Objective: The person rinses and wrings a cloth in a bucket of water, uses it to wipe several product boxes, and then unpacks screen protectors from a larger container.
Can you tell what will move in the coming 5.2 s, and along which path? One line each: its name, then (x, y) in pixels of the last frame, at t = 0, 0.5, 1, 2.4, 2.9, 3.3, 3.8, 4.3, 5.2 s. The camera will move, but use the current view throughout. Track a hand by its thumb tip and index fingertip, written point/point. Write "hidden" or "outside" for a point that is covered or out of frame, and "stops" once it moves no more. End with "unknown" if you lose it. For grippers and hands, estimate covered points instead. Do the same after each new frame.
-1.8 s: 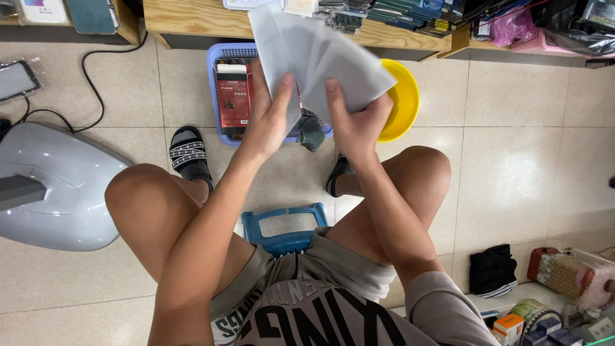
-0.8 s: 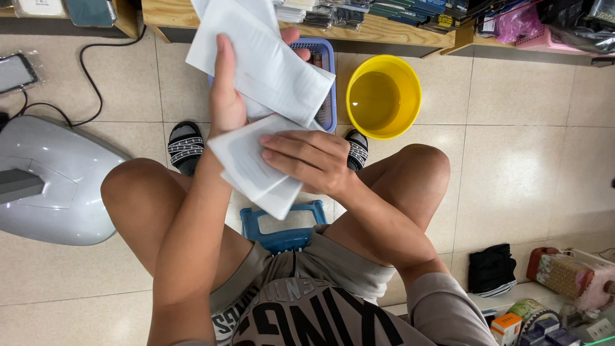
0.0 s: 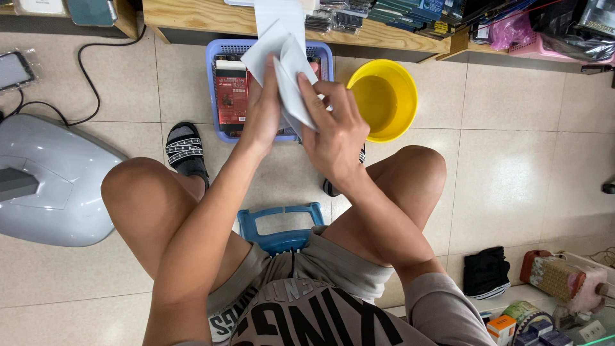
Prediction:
stack of white screen protector sleeves: (285, 75) (279, 77) (286, 79) (256, 62) (278, 62) (284, 59) (277, 63) (266, 87) (239, 91)
left hand: (277, 59)/(298, 53) (260, 52)/(283, 53) (280, 69)/(286, 60) (243, 47)/(251, 32) (227, 43)/(256, 29) (219, 42)/(246, 27) (290, 66)/(304, 47) (258, 57)/(247, 44) (192, 52)/(178, 35)
right hand: (311, 108)/(304, 77) (293, 128)/(269, 112) (325, 87)/(323, 55) (356, 75)/(351, 79) (329, 92)/(331, 90) (350, 79)/(348, 71) (321, 91)/(304, 75) (302, 105)/(275, 125) (248, 105)/(251, 113)

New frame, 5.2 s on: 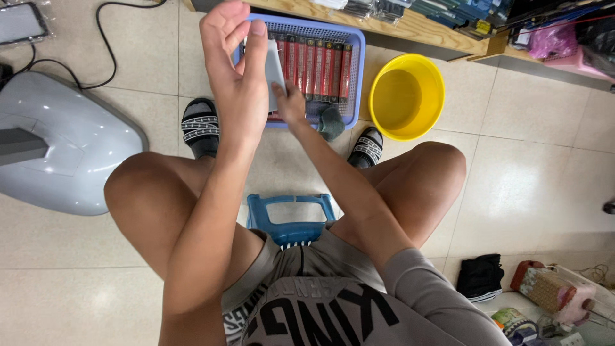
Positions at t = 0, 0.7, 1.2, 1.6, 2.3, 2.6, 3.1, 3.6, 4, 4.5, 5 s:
white paper sleeve: hidden hidden (289, 24) (328, 67) (372, 93) (372, 114) (376, 119) (348, 143) (345, 146) (345, 115) (361, 124)
black screen protector with eagle logo: hidden hidden hidden hidden (401, 58) (398, 84) (432, 81) (416, 94) (424, 92) (388, 113) (380, 120)
left hand: (255, 29)/(239, 7) (255, 40)/(237, 20) (275, 30)/(250, 8) (325, 35)/(329, 29) (380, 83)/(373, 87) (380, 112)/(368, 113) (366, 144)/(370, 114) (370, 138)/(365, 131) (367, 135)/(336, 137) (345, 90)/(353, 85) (368, 104)/(382, 105)
right hand: (275, 87)/(276, 95) (274, 93)/(282, 108) (312, 48)/(312, 53) (330, 127)/(328, 130) (404, 98)/(393, 101) (410, 91)/(403, 94) (461, 75)/(448, 77) (456, 71)/(445, 76) (480, 64)/(463, 74) (438, 75)/(431, 79) (406, 78)/(398, 81)

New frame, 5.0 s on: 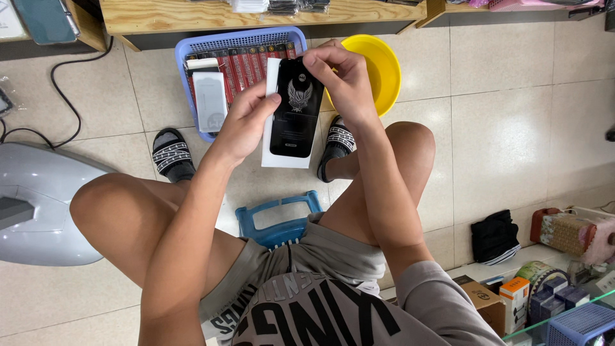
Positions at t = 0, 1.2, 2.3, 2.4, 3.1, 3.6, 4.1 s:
white paper sleeve: (283, 115) (255, 87) (258, 85) (257, 85) (256, 94) (257, 105) (251, 84)
black screen protector with eagle logo: (297, 107) (265, 76) (268, 75) (268, 75) (273, 81) (278, 96) (261, 70)
left hand: (281, 95)/(296, 92) (242, 69)/(255, 68) (246, 67)/(260, 55) (246, 67)/(260, 55) (249, 71)/(241, 96) (262, 83)/(256, 106) (238, 62)/(234, 88)
right hand: (305, 61)/(300, 66) (288, 77)/(284, 73) (291, 71)/(283, 73) (291, 73)/(284, 76) (276, 83)/(298, 28) (305, 55)/(312, 65) (275, 84)/(278, 74)

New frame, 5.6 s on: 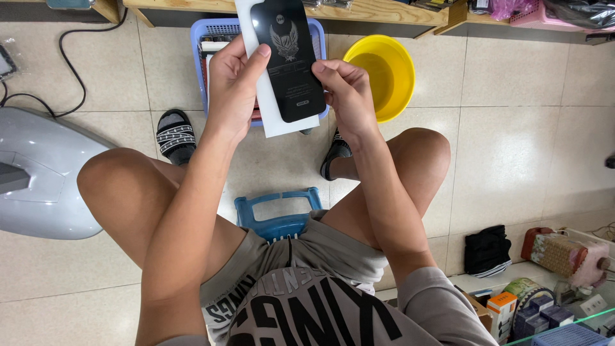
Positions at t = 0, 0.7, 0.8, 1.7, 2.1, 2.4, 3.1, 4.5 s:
white paper sleeve: (277, 69) (271, 65) (272, 66) (279, 73) (282, 76) (287, 88) (293, 88) (300, 64)
black screen protector with eagle logo: (287, 60) (280, 55) (281, 56) (291, 67) (299, 72) (307, 90) (308, 96) hidden
left hand: (270, 45)/(277, 40) (262, 40)/(270, 35) (261, 39)/(269, 44) (274, 51)/(285, 48) (283, 58)/(293, 60) (293, 73)/(293, 89) (300, 80)/(313, 69) (305, 80)/(300, 68)
right hand: (316, 66)/(308, 75) (304, 75)/(305, 60) (293, 83)/(302, 62) (300, 72)/(317, 66) (323, 59)/(323, 71) (325, 56)/(333, 45) (333, 52)/(335, 65) (303, 68)/(333, 40)

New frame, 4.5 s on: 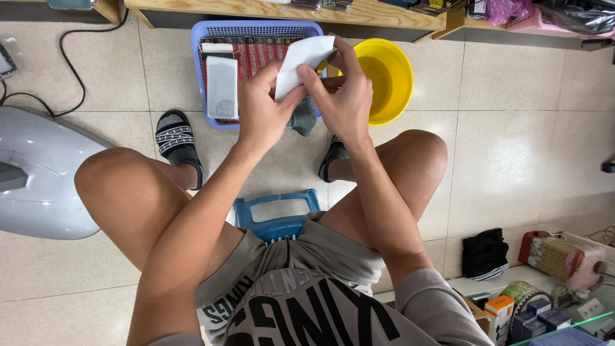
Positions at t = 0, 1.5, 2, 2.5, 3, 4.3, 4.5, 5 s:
white paper sleeve: (301, 65) (305, 132) (313, 124) (298, 106) (281, 56) (280, 64) stops
black screen protector with eagle logo: hidden (391, 65) (358, 61) hidden hidden hidden hidden hidden
left hand: (305, 81)/(300, 69) (324, 128)/(317, 130) (322, 109)/(303, 125) (305, 82)/(305, 95) (247, 42)/(234, 19) (206, 40)/(205, 30) (203, 42)/(201, 30) (218, 43)/(215, 29)
right hand: (304, 69)/(333, 42) (454, 35)/(382, 24) (416, 41)/(385, 16) (337, 68)/(314, 74) (295, 76)/(294, 79) (247, 75)/(251, 82) (246, 73)/(249, 79) (239, 69)/(244, 75)

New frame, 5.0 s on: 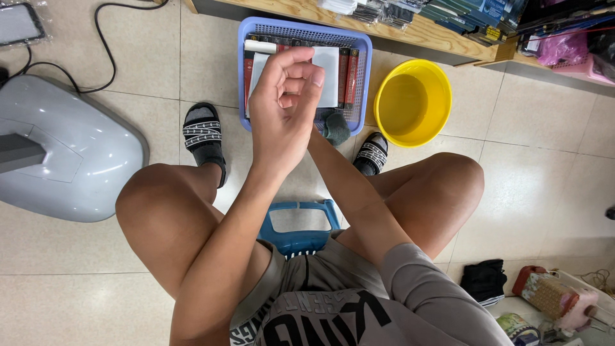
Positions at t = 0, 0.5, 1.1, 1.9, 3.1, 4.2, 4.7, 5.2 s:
white paper sleeve with printed logo: hidden (314, 42) (369, 89) (395, 134) (380, 154) (378, 141) (367, 144) (371, 128)
black screen protector with eagle logo: hidden hidden hidden (422, 92) (441, 102) (396, 135) (391, 139) (388, 131)
left hand: (320, 74)/(315, 55) (315, 54)/(292, 22) (375, 71)/(375, 79) (401, 132)/(400, 127) (395, 131)/(364, 146) (384, 121)/(397, 119) (382, 117)/(399, 104) (385, 113)/(401, 93)
right hand: (293, 76)/(295, 83) (339, 46)/(347, 63) (363, 146)/(362, 164) (440, 97)/(432, 102) (469, 88)/(460, 93) (430, 96)/(420, 96) (423, 95)/(411, 96) (421, 92)/(409, 88)

